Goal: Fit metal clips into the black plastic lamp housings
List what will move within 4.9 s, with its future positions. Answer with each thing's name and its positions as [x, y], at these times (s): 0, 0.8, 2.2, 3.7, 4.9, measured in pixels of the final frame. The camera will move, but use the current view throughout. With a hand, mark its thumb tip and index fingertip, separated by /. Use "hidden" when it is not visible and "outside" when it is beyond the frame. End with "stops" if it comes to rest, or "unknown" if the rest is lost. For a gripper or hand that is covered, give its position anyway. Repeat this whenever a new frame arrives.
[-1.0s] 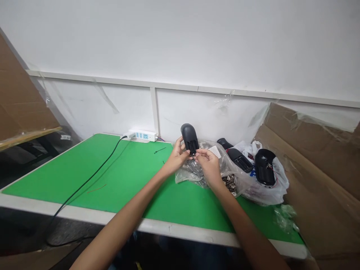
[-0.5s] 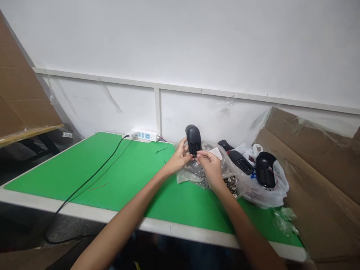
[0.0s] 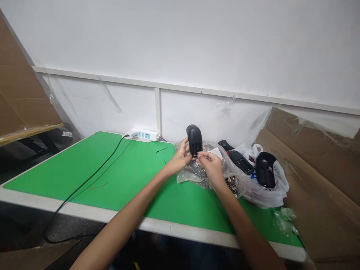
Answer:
black plastic lamp housing: [195, 140] [195, 141] [193, 147] [186, 139] [184, 140]
left hand: [198, 156]/[192, 135] [200, 159]/[192, 135] [191, 152]/[194, 144] [194, 146]/[186, 136] [196, 150]/[185, 140]
right hand: [198, 155]/[197, 153] [196, 155]/[198, 154] [195, 162]/[191, 159] [192, 158]/[197, 156] [196, 159]/[195, 155]

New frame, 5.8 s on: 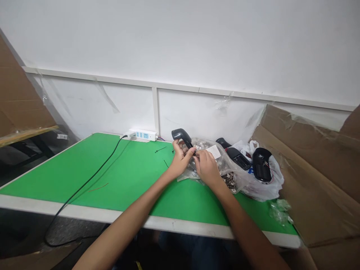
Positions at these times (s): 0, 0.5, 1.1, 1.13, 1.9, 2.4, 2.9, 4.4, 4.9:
black plastic lamp housing: [183, 138] [184, 139] [182, 141] [182, 142] [188, 142] [193, 138] [192, 138] hidden hidden
left hand: [195, 148]/[184, 139] [187, 141]/[181, 137] [178, 136]/[186, 140] [178, 136]/[186, 140] [190, 141]/[189, 140] [195, 146]/[192, 139] unknown
right hand: [195, 157]/[193, 156] [192, 157]/[193, 154] [190, 158]/[194, 153] [190, 158]/[194, 153] [194, 157]/[191, 151] [195, 156]/[191, 152] [195, 156]/[191, 154] [241, 152]/[241, 150] [236, 148]/[237, 143]

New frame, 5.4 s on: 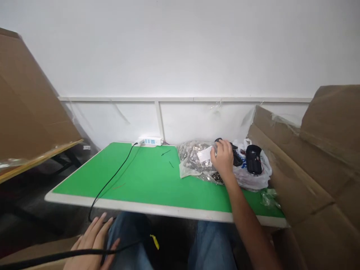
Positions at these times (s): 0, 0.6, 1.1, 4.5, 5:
right hand: [213, 148]/[214, 143] [194, 158]/[192, 153] [193, 160]/[190, 155] unknown

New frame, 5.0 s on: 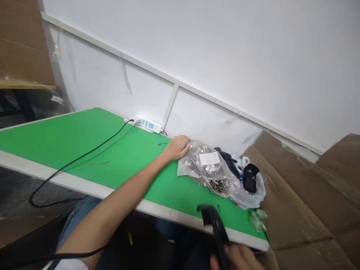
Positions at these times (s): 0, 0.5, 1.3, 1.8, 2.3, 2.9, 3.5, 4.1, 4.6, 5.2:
small metal clip: [219, 207] [219, 207] [219, 207] [219, 207] [219, 207] [204, 163] [202, 151] [204, 150] [204, 150] hidden
left hand: [190, 144]/[190, 143] [191, 134]/[191, 147] [187, 136]/[191, 143] [186, 137]/[193, 141] [197, 141]/[199, 143] [200, 143]/[192, 137] [203, 148]/[186, 134] [204, 151]/[188, 134] [204, 148]/[200, 144] [204, 149]/[199, 142]

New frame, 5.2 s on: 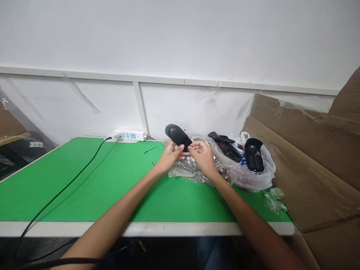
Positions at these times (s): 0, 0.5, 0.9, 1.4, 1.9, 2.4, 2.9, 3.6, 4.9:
black plastic lamp housing: [179, 137] [179, 138] [179, 138] [180, 139] [179, 142] [177, 145] [178, 145] [180, 141] [174, 146]
left hand: [187, 145]/[184, 137] [187, 146]/[184, 138] [187, 146]/[184, 139] [192, 150]/[185, 143] [183, 151]/[181, 145] [180, 158]/[181, 150] [181, 157]/[180, 149] [181, 142]/[182, 143] [193, 152]/[188, 142]
right hand: [189, 146]/[190, 146] [189, 147]/[191, 147] [189, 147]/[194, 145] [187, 148]/[192, 145] [183, 157]/[185, 146] [183, 161]/[180, 158] [183, 160]/[180, 158] [188, 154]/[185, 151] [192, 153]/[190, 149]

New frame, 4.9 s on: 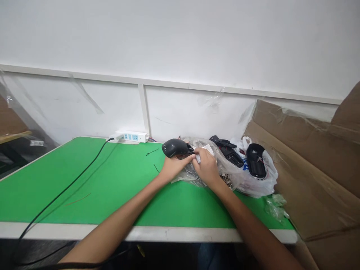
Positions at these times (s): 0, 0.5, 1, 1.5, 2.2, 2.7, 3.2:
black plastic lamp housing: [177, 149] [178, 147] [177, 148] [176, 149] [180, 156] [180, 168] outside
left hand: [196, 155]/[190, 145] [196, 155]/[191, 144] [195, 154]/[191, 145] [193, 155]/[191, 152] [179, 144]/[186, 163] [188, 168]/[187, 170] outside
right hand: [194, 156]/[193, 153] [195, 156]/[193, 153] [194, 156]/[192, 154] [194, 156]/[193, 154] [194, 164]/[199, 141] [193, 166]/[188, 161] [200, 160]/[187, 164]

